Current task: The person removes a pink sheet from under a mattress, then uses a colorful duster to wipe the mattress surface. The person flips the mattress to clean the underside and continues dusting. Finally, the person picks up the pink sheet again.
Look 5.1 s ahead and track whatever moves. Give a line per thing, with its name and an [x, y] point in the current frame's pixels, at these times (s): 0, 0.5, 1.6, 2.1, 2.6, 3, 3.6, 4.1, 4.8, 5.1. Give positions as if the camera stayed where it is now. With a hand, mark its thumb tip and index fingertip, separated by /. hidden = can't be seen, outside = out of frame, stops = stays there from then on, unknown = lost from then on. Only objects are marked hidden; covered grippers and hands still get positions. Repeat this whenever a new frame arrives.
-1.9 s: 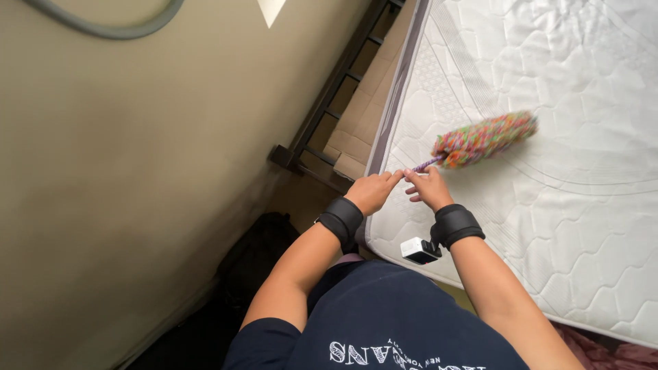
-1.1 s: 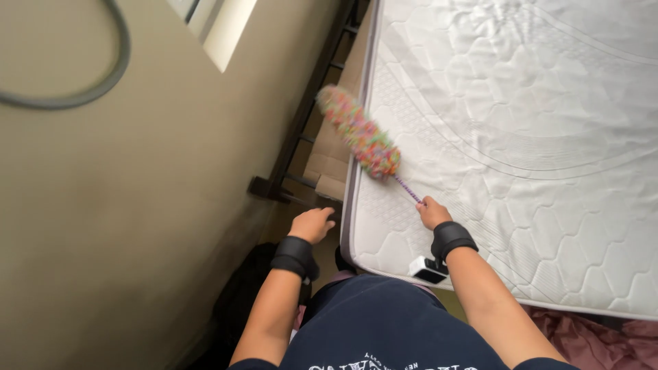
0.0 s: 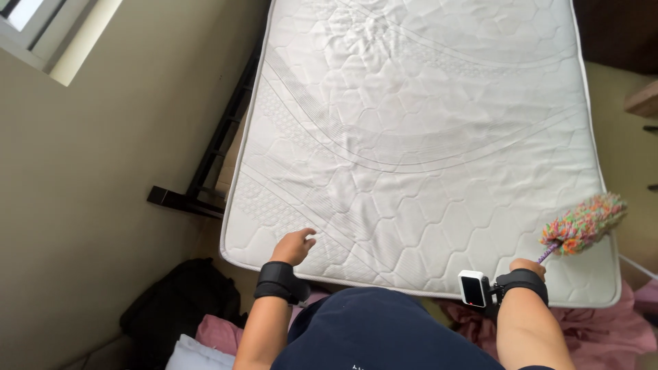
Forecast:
multicolored fluffy duster: [576, 229] [348, 139] [544, 163] [255, 216] [521, 165] [339, 182] [569, 220] [448, 254] [469, 250] [507, 231]
left hand: [315, 240]/[315, 232] [312, 238]/[309, 226] [340, 227]/[340, 221] [335, 221]/[329, 192] [354, 235]/[357, 214] [347, 260]/[354, 234] [371, 256]/[374, 243] [523, 290]/[525, 276] [532, 282]/[538, 264] [550, 286]/[557, 266]
right hand: [511, 251]/[520, 256] [385, 198]/[384, 193] [479, 214]/[485, 209] [336, 212]/[335, 211] [489, 218]/[491, 222] [384, 242]/[383, 236] [538, 278]/[534, 279] [553, 294]/[545, 286] [568, 306]/[562, 296] [594, 291]/[592, 289]

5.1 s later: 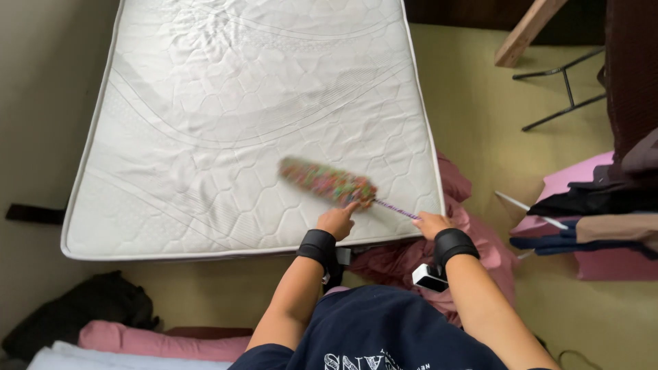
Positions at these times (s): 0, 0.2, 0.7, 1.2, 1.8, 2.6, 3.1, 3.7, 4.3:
multicolored fluffy duster: [339, 186] [447, 147] [405, 167] [453, 132] [389, 142] [433, 74] [477, 4] [428, 27] outside
left hand: [352, 224]/[358, 205] [372, 231]/[375, 210] [404, 221]/[404, 200] [396, 197]/[395, 185] [368, 213]/[362, 204] [425, 139]/[417, 138] [424, 134]/[416, 138] [407, 79]/[399, 82] [401, 12]/[395, 17]
right hand: [413, 224]/[418, 223] [454, 206]/[456, 214] [464, 206]/[470, 211] [502, 169]/[511, 173] [462, 138]/[468, 137] [494, 79]/[493, 81] [551, 6]/[551, 10] outside outside

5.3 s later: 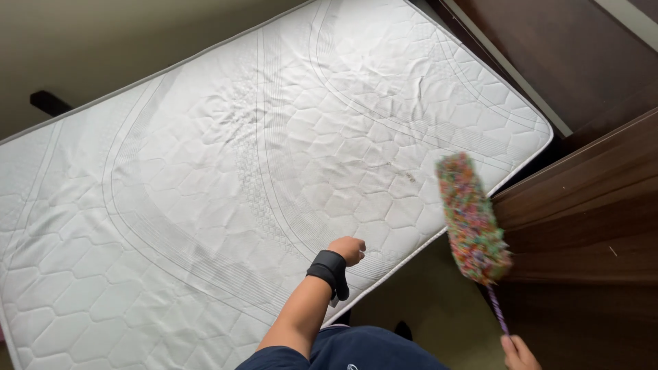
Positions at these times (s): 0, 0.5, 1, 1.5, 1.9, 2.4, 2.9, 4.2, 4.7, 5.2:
multicolored fluffy duster: [476, 232] [493, 251] [500, 232] [487, 212] [486, 202] [464, 174] [373, 145] [416, 221] [271, 199] [210, 221]
left hand: [363, 255]/[363, 249] [367, 253]/[369, 248] [434, 260]/[435, 260] [447, 266]/[448, 265] [462, 265]/[464, 263] [447, 239]/[447, 238] [429, 189]/[416, 197] [376, 254]/[367, 260] [297, 255]/[297, 259] [246, 281]/[243, 282]
right hand: [498, 330]/[499, 342] [503, 320]/[502, 332] [512, 306]/[512, 317] [520, 280]/[520, 289] [521, 267]/[521, 278] [486, 234]/[487, 243] [426, 210]/[426, 198] [406, 195]/[401, 178] [404, 196]/[399, 180] [384, 211]/[381, 186]

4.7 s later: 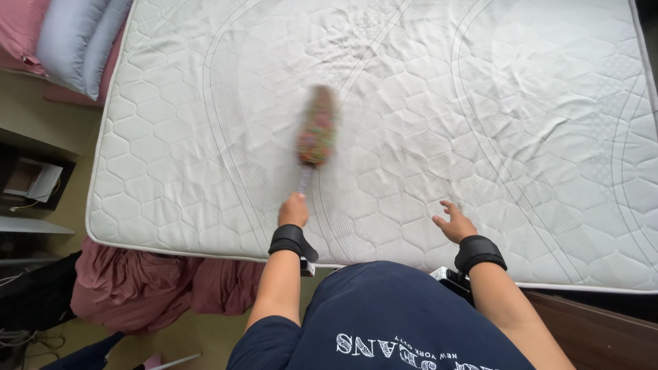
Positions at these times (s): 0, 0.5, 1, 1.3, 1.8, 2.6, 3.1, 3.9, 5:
multicolored fluffy duster: [316, 137] [260, 121] [416, 185] [359, 100] [434, 188] [412, 200] [298, 83] [351, 105] [337, 98]
left hand: [302, 196]/[302, 200] [254, 186]/[254, 185] [343, 191]/[347, 191] [319, 165]/[317, 156] [355, 182]/[364, 180] [332, 187]/[343, 183] [293, 143]/[293, 139] [320, 163]/[318, 160] [326, 164]/[323, 160]
right hand: [432, 219]/[442, 202] [403, 218]/[419, 195] [417, 217]/[435, 198] [421, 222]/[434, 208] [428, 228]/[437, 221] [416, 236]/[423, 233] [425, 258]/[429, 258] [430, 280]/[437, 279] [468, 269]/[483, 261]

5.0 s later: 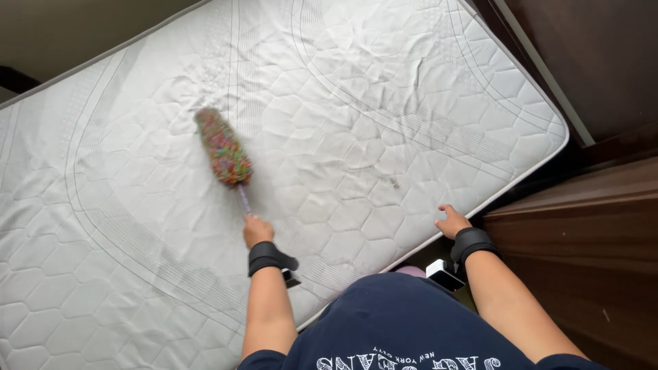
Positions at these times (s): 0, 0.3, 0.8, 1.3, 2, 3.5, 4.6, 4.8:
multicolored fluffy duster: [228, 156] [448, 160] [264, 124] [491, 148] [506, 145] [516, 59] [461, 51] [411, 28]
left hand: [261, 220]/[256, 218] [370, 194]/[374, 188] [306, 175]/[301, 177] [398, 165]/[408, 158] [414, 159]/[421, 151] [452, 95]/[456, 86] [383, 96]/[392, 82] [353, 84]/[355, 75]
right hand: [436, 223]/[441, 207] [436, 209]/[441, 199] [443, 195]/[442, 192] [441, 195]/[440, 191] [449, 199]/[448, 194] [428, 157]/[436, 130] [417, 137]/[428, 109] [397, 131]/[401, 100]

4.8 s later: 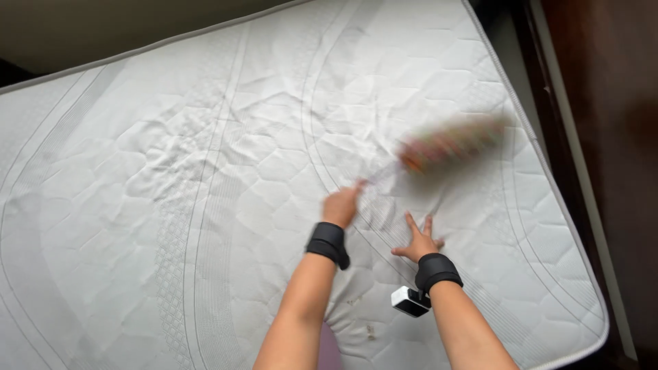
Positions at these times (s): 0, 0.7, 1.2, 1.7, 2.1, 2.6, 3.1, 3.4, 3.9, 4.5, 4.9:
multicolored fluffy duster: [442, 147] [487, 156] [453, 88] [479, 80] [453, 195] [441, 241] [453, 285] [468, 310] [496, 287] [256, 254] [245, 176]
left hand: [351, 192]/[357, 180] [389, 173]/[399, 164] [372, 140]/[376, 126] [394, 125]/[403, 114] [374, 246]/[370, 242] [362, 295]/[357, 289] [368, 324]/[366, 315] [373, 325]/[377, 316] [409, 339]/[403, 324] [286, 313]/[278, 287] [234, 281]/[222, 257]
right hand: [393, 254]/[409, 215] [384, 255]/[401, 210] [384, 251]/[400, 211] [381, 250]/[400, 211] [399, 230]/[399, 225] [364, 275]/[364, 285] [371, 300]/[374, 301] [382, 302]/[380, 306] [417, 296]/[406, 298] [332, 292]/[339, 287] [291, 243]/[296, 238]

